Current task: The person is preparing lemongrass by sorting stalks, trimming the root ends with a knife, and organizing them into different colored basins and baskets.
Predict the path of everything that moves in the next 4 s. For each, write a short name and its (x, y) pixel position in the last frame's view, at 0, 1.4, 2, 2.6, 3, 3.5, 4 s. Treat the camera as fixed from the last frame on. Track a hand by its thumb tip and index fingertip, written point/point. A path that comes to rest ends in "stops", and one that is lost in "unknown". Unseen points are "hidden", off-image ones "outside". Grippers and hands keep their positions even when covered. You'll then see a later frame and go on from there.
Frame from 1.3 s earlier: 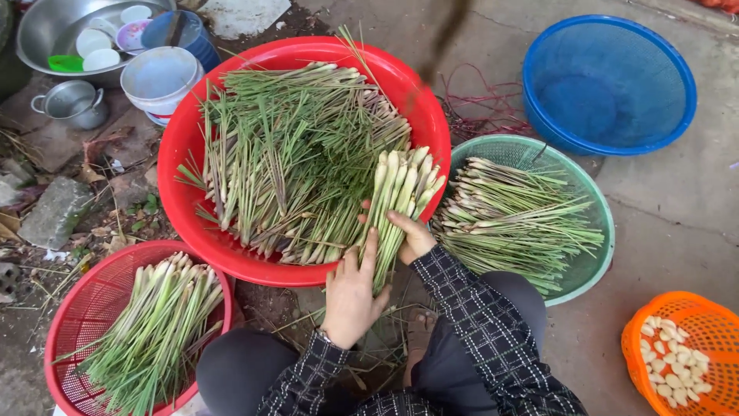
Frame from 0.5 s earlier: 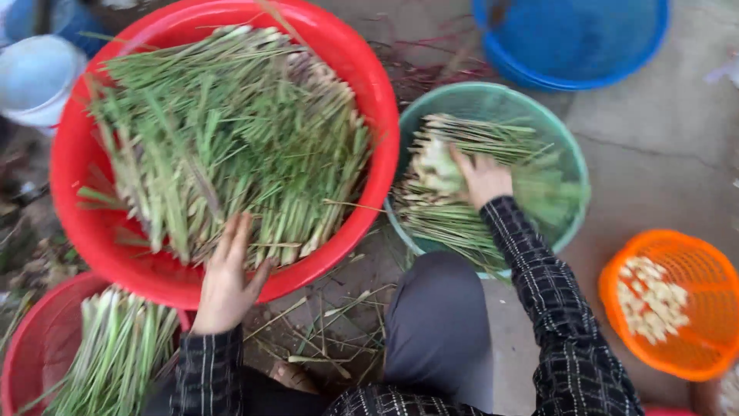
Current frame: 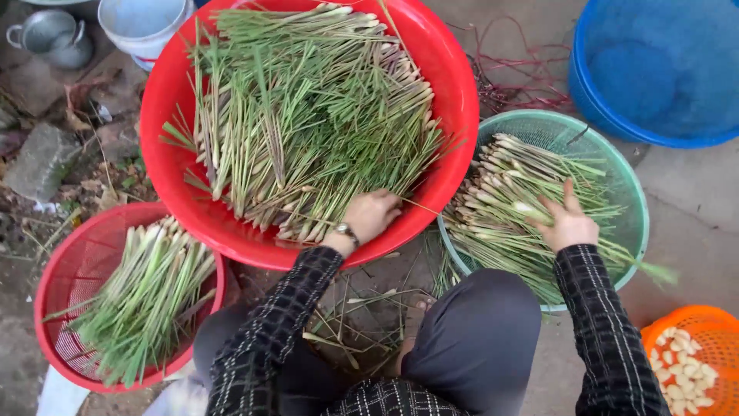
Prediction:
small bunch of lemongrass stalks: (583, 237) (426, 175) (364, 198) (340, 242) (340, 237) (360, 233) (430, 165)
left hand: (397, 213)/(402, 195) (353, 240)/(338, 233) (295, 227)/(289, 224) (285, 184)/(286, 155) (309, 185)/(310, 162) (333, 198)/(326, 163) (336, 243)/(348, 227)
right hand: (523, 219)/(538, 192) (397, 167)/(400, 158) (329, 208)/(308, 185) (319, 191)/(325, 211) (328, 192)/(329, 198) (327, 210)/(330, 198) (406, 183)/(398, 168)

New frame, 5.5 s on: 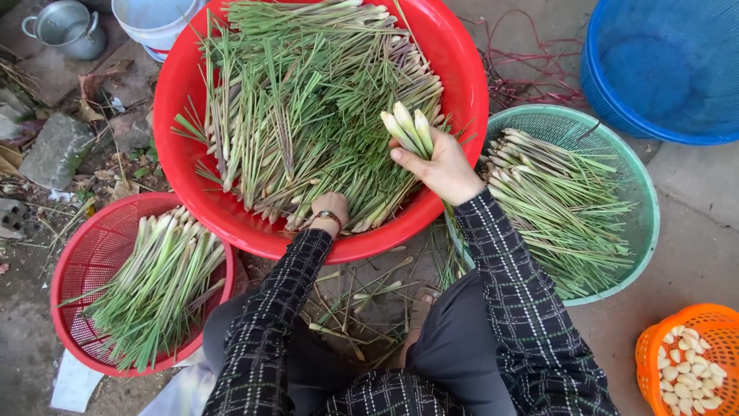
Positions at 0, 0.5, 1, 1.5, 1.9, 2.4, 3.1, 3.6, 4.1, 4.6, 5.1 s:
small bunch of lemongrass stalks: (427, 156) (403, 151) (377, 160) (372, 193) (403, 166) (405, 174) (443, 157) (401, 188) (399, 188) (386, 189) (611, 181)
handful of lemongrass stalks: hidden hidden (272, 198) (323, 156) (331, 180) (336, 198) (308, 191) (337, 199) (340, 186) hidden hidden
left hand: (342, 207)/(339, 208) (333, 204)/(320, 191) (291, 203)/(287, 192) (329, 141)/(328, 115) (346, 169)/(350, 165) (356, 185)/(358, 177) (333, 194)/(331, 195) (357, 182)/(374, 181) (362, 179)/(363, 155) (364, 189)/(354, 136) (374, 202)/(373, 201)
right hand: (389, 148)/(394, 144) (365, 169)/(368, 145) (343, 175)/(324, 162) (317, 179)/(332, 159) (358, 147)/(364, 132) (356, 156)/(378, 152) (403, 167)/(405, 155) (365, 159)/(378, 169) (366, 163)/(374, 159) (341, 170)/(362, 161) (545, 166)/(550, 131)

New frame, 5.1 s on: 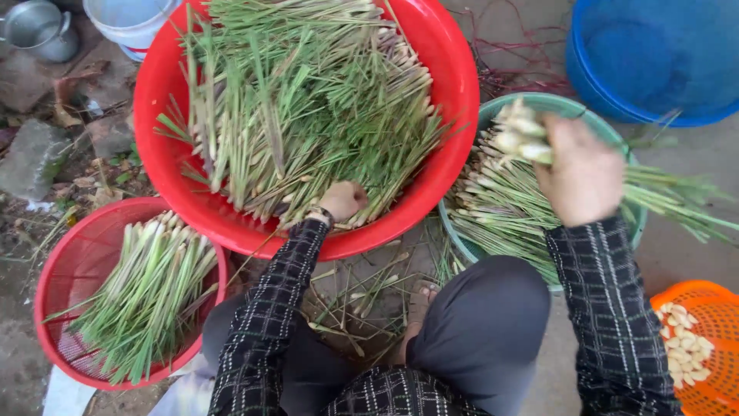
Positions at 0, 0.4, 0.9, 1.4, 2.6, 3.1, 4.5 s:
small bunch of lemongrass stalks: (600, 173) (541, 236) (468, 165) (379, 164) (427, 169) (407, 177) (405, 183)
few lemongrass stalks: hidden hidden (346, 172) (321, 157) (352, 209) (357, 218) (359, 225)
left hand: (367, 202)/(365, 202) (374, 222)/(357, 211) (341, 187)/(343, 187) (269, 146)/(330, 137) (360, 168)/(367, 162) (375, 183)/(380, 163) (365, 180)/(368, 161)
right hand: (535, 161)/(539, 126) (492, 229)/(499, 187) (446, 173)/(443, 147) (351, 186)/(354, 158) (395, 132)/(407, 136) (367, 159)/(379, 149) (352, 157)/(373, 150)

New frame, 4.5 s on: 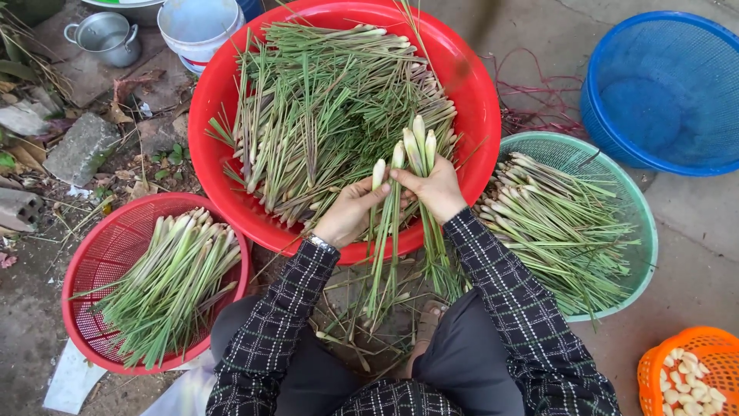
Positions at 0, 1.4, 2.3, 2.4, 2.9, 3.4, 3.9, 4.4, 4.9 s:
small bunch of lemongrass stalks: (430, 196) (415, 207) (572, 252) (562, 229) (452, 192) (408, 192) (378, 213) (429, 186) (436, 188)
few lemongrass stalks: hidden hidden hidden hidden hidden (318, 189) (327, 151) (378, 207) (372, 205)
left hand: (394, 190)/(398, 174) (393, 177)/(396, 164) (371, 222)/(366, 218) (388, 227)/(372, 216) (379, 240)/(365, 238) (294, 167)/(301, 166) (311, 149)/(337, 135) (385, 190)/(392, 178) (379, 178)/(388, 180)
right hand: (384, 169)/(403, 164) (384, 196)/(397, 190) (522, 235)/(519, 205) (514, 212)/(511, 179) (424, 191)/(419, 163) (367, 218)/(365, 155) (350, 218)/(358, 193) (387, 171)/(402, 162) (395, 171)/(412, 170)

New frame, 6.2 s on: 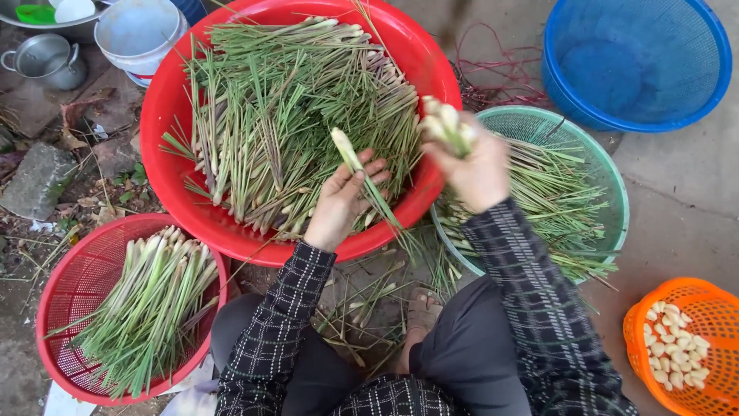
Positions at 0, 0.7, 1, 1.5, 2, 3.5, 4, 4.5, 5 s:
small bunch of lemongrass stalks: (460, 141) (422, 164) (426, 181) (410, 200) (202, 220) hidden hidden hidden hidden
few lemongrass stalks: (367, 185) (385, 211) (349, 194) hidden hidden hidden hidden hidden hidden
single lemongrass stalk: hidden hidden hidden hidden hidden (304, 170) (304, 166) (303, 195) hidden
left hand: (363, 173)/(371, 152) (398, 205)/(394, 184) (349, 211)/(349, 201) (363, 187)/(366, 181) (199, 228)/(211, 210) (287, 235)/(282, 233) (300, 237)/(300, 238) (297, 243)/(299, 244) (268, 192)/(257, 190)
right hand: (426, 148)/(437, 126) (390, 177)/(406, 165) (396, 207)/(411, 197) (373, 184)/(383, 177) (356, 216)/(348, 165) (280, 214)/(283, 213) (308, 222)/(306, 217) (346, 303)/(338, 277) (488, 221)/(480, 207)

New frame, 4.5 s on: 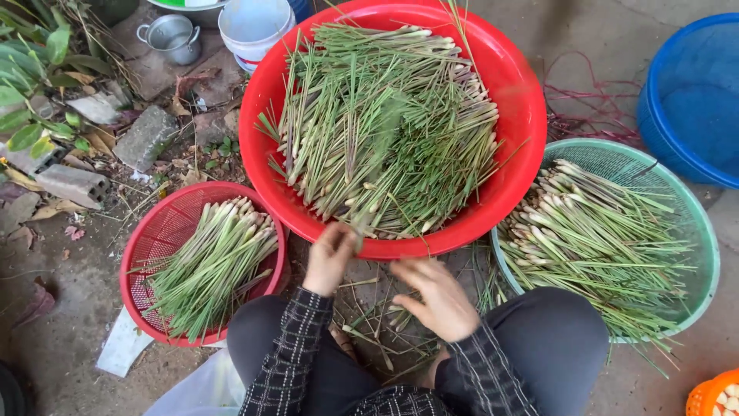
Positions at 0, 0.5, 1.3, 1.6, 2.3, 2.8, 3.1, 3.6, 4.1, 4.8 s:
large leafy lemongrass bundle: hidden hidden hidden (347, 176) (362, 176) (383, 188) (354, 219) (356, 131) (382, 165) (432, 234)
left hand: (357, 235)/(359, 236) (332, 182)/(322, 179) (335, 197)/(315, 182) (338, 198)/(311, 185) (368, 211)/(339, 183) (345, 149)/(335, 159) (352, 166)/(342, 147) (389, 177)/(364, 117) (397, 181)/(377, 136) (409, 277)/(456, 286)
right hand: (394, 303)/(391, 276) (552, 254)/(545, 238) (346, 197)/(356, 195) (337, 187)/(352, 198) (342, 167)/(367, 185) (374, 189)/(356, 199) (329, 247)/(333, 240) (355, 199)/(379, 158) (360, 212)/(387, 167) (429, 201)/(411, 200)

